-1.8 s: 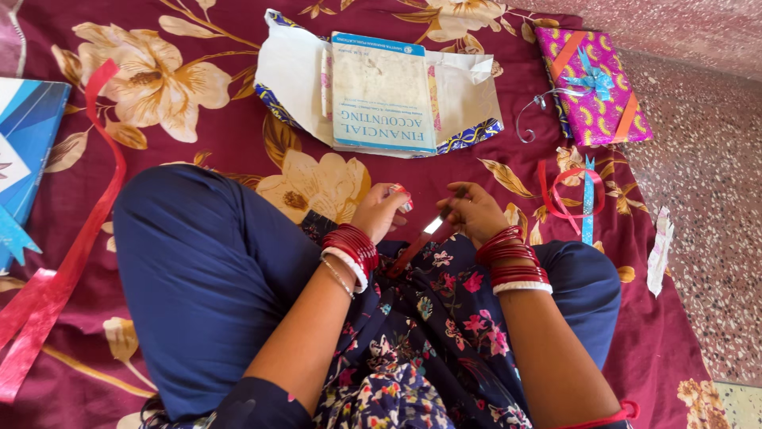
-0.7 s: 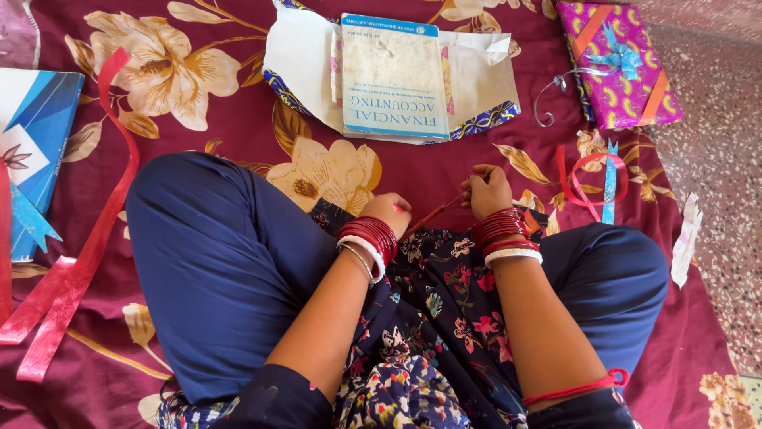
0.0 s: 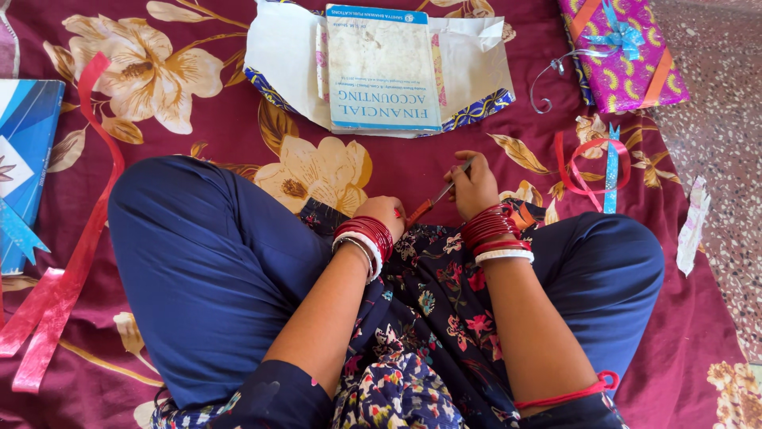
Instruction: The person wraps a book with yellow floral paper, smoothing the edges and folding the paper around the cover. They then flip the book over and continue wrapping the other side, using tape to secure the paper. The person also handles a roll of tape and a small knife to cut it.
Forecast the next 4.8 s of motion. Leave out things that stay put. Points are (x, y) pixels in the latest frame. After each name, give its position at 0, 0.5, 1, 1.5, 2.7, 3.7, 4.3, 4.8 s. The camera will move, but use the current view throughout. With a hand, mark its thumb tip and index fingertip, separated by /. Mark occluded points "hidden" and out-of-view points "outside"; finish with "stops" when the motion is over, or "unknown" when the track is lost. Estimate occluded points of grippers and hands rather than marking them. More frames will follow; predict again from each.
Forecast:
small red and white tape roll: (398, 213) (390, 203) (389, 204) (389, 200) hidden (400, 209) (397, 206) (389, 200)
small knife with red-orange handle: (429, 205) hidden hidden hidden (449, 201) stops
left hand: (402, 219)/(401, 218) (402, 211)/(401, 212) (405, 211)/(401, 213) (406, 205)/(404, 206) (399, 175)/(405, 198) (393, 169)/(418, 194) (402, 176)/(416, 193) (391, 168)/(405, 183)
right hand: (455, 168)/(457, 158) (427, 193)/(426, 182) (425, 187)/(434, 178) (418, 203)/(417, 189) (607, 176)/(617, 166) (455, 199)/(446, 194) (447, 211)/(449, 199) (439, 246)/(432, 236)

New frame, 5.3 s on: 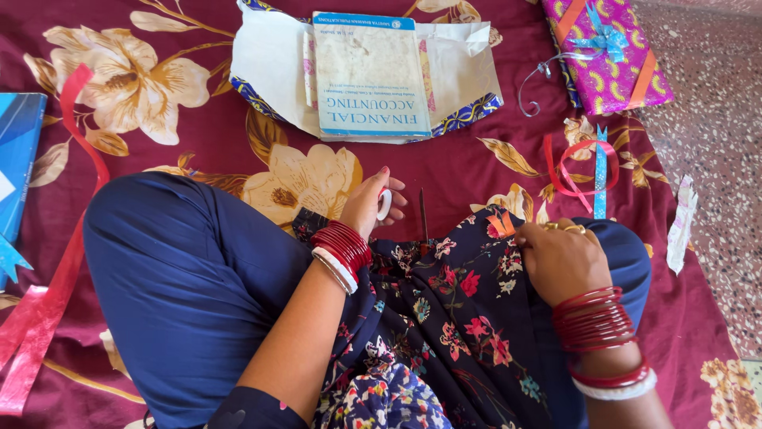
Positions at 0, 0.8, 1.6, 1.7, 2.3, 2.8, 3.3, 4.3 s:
small red and white tape roll: (383, 205) (401, 219) (438, 207) (439, 209) (434, 214) (436, 211) (426, 216) (436, 223)
left hand: (381, 170)/(400, 188) (398, 176)/(423, 205) (419, 211)/(428, 208) (422, 212)/(428, 210) (427, 219)/(425, 220) (426, 217)/(428, 219) (424, 217)/(417, 231) (422, 216)/(416, 224)
right hand: (525, 240)/(524, 238) (416, 229)/(419, 203) (436, 212)/(432, 201) (435, 213)/(432, 201) (435, 217)/(435, 199) (443, 212)/(436, 193) (436, 215)/(426, 199) (426, 225)/(423, 207)

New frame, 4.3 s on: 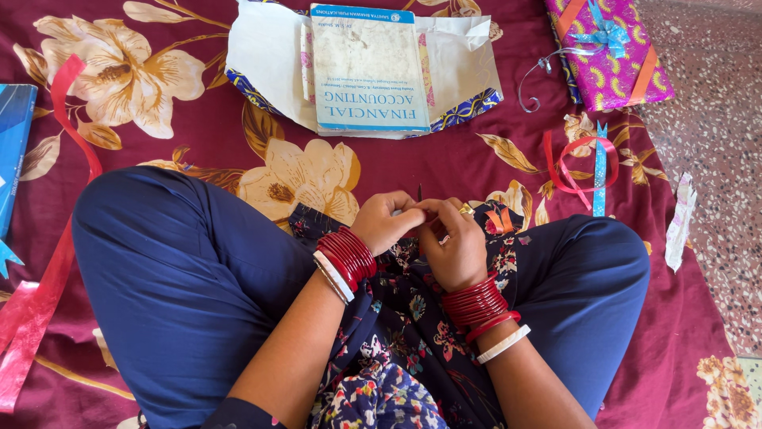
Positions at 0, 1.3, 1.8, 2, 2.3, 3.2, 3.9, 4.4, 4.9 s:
small red and white tape roll: (433, 223) (399, 224) stops
left hand: (420, 214)/(413, 223) (401, 193)/(404, 217) (399, 191)/(404, 215) (397, 192)/(401, 212) (398, 192)/(401, 216) (397, 189)/(395, 218) (394, 177)/(398, 214) (399, 184)/(401, 207) (402, 191)/(399, 215)
right hand: (424, 224)/(420, 207) (409, 237)/(401, 229) (407, 228)/(399, 226) (406, 229)/(397, 228) (414, 230)/(400, 226) (409, 225)/(396, 226) (413, 220)/(399, 223) (412, 221)/(418, 207) (412, 221)/(420, 215)

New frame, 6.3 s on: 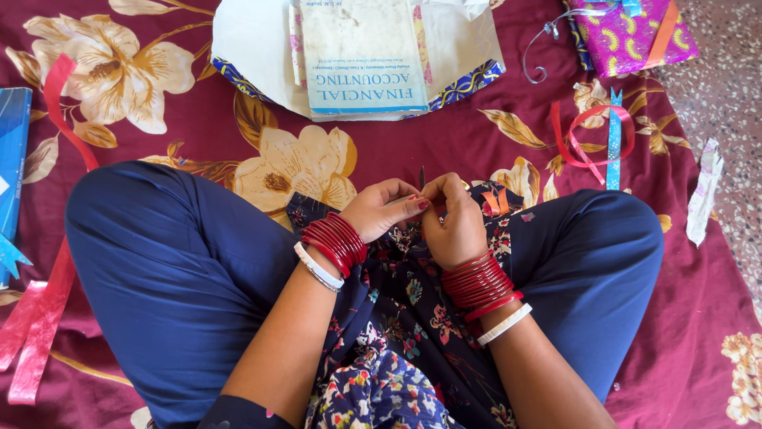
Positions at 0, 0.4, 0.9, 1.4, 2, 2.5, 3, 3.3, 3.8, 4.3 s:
small red and white tape roll: (413, 205) (408, 206) (407, 203) (395, 205) (395, 209) (403, 198) (411, 197) (412, 195) (414, 194) (424, 185)
left hand: (421, 199)/(422, 199) (419, 213)/(427, 197) (410, 201)/(421, 196) (399, 183)/(405, 196) (400, 188)/(406, 199) (418, 206)/(417, 197) (417, 200)/(416, 194) (419, 196)/(417, 191) (420, 197)/(414, 190) (397, 182)/(393, 176)
right hand: (427, 201)/(433, 193) (438, 188)/(445, 188) (437, 193)/(442, 187) (438, 192)/(430, 186) (422, 202)/(423, 184) (435, 195)/(436, 183) stops

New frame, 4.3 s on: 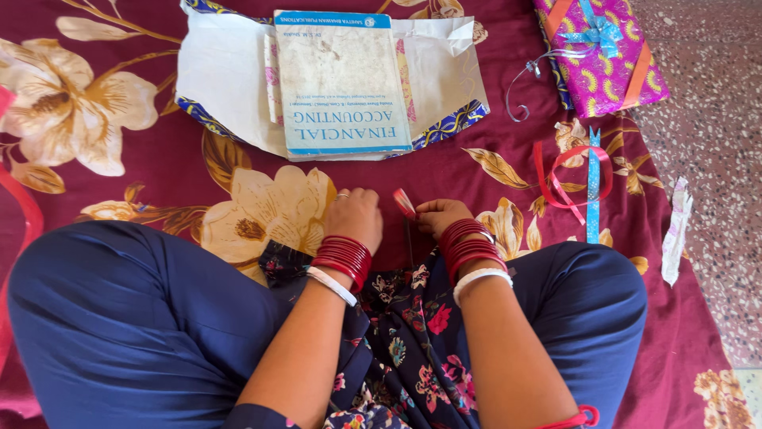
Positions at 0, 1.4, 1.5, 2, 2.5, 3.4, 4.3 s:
left hand: (380, 209)/(375, 201) (383, 222)/(385, 208) (386, 220)/(395, 203) (404, 224)/(400, 223) (401, 221)/(396, 222) (401, 223)/(395, 223) (400, 215)/(396, 219)
right hand: (418, 215)/(417, 212) (416, 216)/(422, 215) (415, 215)/(420, 214) (418, 214)/(419, 211) (413, 220)/(417, 216) (412, 225)/(419, 221) (490, 171)/(502, 166)

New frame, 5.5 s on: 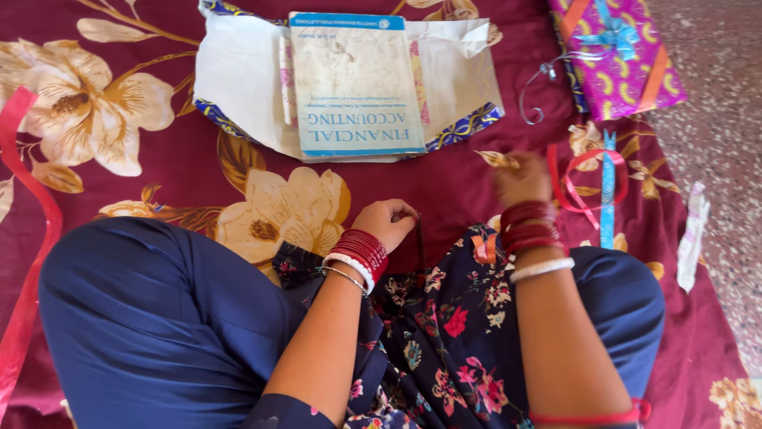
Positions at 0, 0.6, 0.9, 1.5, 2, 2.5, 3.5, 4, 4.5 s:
right hand: (495, 173)/(510, 155) (434, 223)/(436, 204) (433, 223)/(440, 212) (425, 223)/(432, 215) (423, 221)/(432, 215) (423, 226)/(432, 222) (511, 180)/(530, 176) (517, 175)/(530, 165) (518, 180)/(537, 165)

